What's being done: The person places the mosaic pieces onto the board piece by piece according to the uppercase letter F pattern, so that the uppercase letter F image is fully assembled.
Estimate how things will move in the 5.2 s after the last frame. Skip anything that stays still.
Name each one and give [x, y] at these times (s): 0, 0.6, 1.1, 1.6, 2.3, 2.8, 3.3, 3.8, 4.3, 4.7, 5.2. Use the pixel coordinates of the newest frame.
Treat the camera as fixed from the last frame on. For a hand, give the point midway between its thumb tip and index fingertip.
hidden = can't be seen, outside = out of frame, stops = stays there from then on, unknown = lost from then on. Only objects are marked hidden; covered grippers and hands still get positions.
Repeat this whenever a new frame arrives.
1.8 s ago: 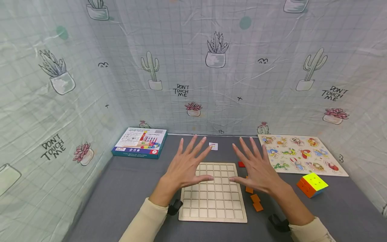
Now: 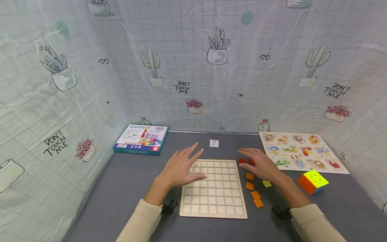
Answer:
red square tile: [242, 161] [242, 161] [241, 162] [241, 161] [231, 162] [210, 165] [205, 166] stops
left hand: [203, 163] [191, 178] [188, 187] [189, 184] stops
right hand: [239, 158] [239, 162] [241, 163] [242, 161] [232, 163] [210, 167] [204, 167] stops

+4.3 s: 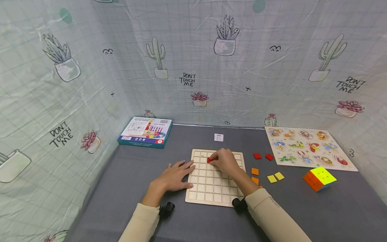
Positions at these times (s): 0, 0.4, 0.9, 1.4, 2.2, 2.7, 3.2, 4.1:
red square tile: [257, 156] [257, 156] [257, 156] [257, 156] [257, 156] [257, 156] [257, 156] [252, 150]
right hand: [208, 162] [209, 162] [209, 163] [215, 162] [247, 156] [254, 157] [255, 158] [251, 150]

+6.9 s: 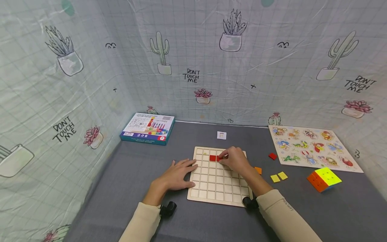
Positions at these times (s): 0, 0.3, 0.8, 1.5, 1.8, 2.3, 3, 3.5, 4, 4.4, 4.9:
red square tile: [273, 157] [273, 157] [273, 157] [273, 157] [273, 157] [273, 157] [271, 156] [266, 150] [258, 148] [245, 155] [231, 157]
right hand: [217, 160] [218, 160] [218, 160] [233, 152] [251, 150] [266, 153] [269, 157] [263, 151] [257, 150] [244, 155] [230, 158]

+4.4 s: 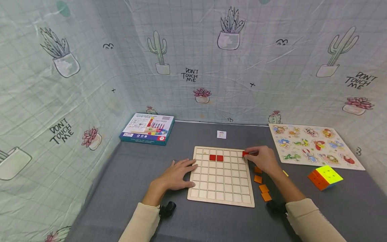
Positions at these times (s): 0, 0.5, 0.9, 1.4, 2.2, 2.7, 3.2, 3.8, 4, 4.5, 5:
red square tile: [245, 154] [230, 157] [228, 158] stops
right hand: [244, 155] [229, 158] [227, 159] [226, 160] [226, 160] [226, 160] [226, 161] [229, 160] [235, 160] [253, 168] [256, 172]

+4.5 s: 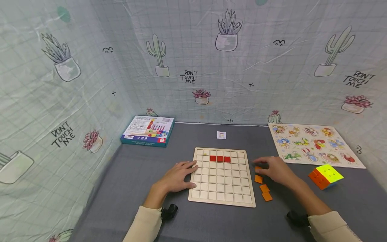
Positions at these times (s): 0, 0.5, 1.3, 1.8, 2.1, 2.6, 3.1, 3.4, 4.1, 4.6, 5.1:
orange square tile: [258, 169] [258, 169] [258, 166] [254, 162] [246, 162] [226, 166] [215, 165] stops
right hand: [253, 168] [256, 172] [257, 168] [253, 164] [246, 163] [225, 167] [214, 165] [211, 165] [212, 167] [212, 167] [220, 165]

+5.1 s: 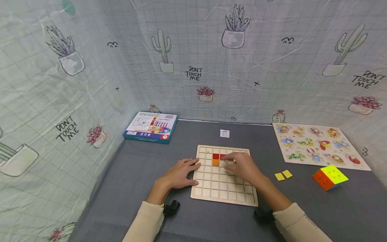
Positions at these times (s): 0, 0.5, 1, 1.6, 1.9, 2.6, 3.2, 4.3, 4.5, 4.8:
orange square tile: [262, 178] [262, 178] [262, 178] [261, 178] [261, 176] [250, 167] [235, 172] [217, 170] stops
right hand: [223, 164] [246, 169] [257, 178] [259, 180] [258, 176] [250, 168] [234, 172] [217, 171] stops

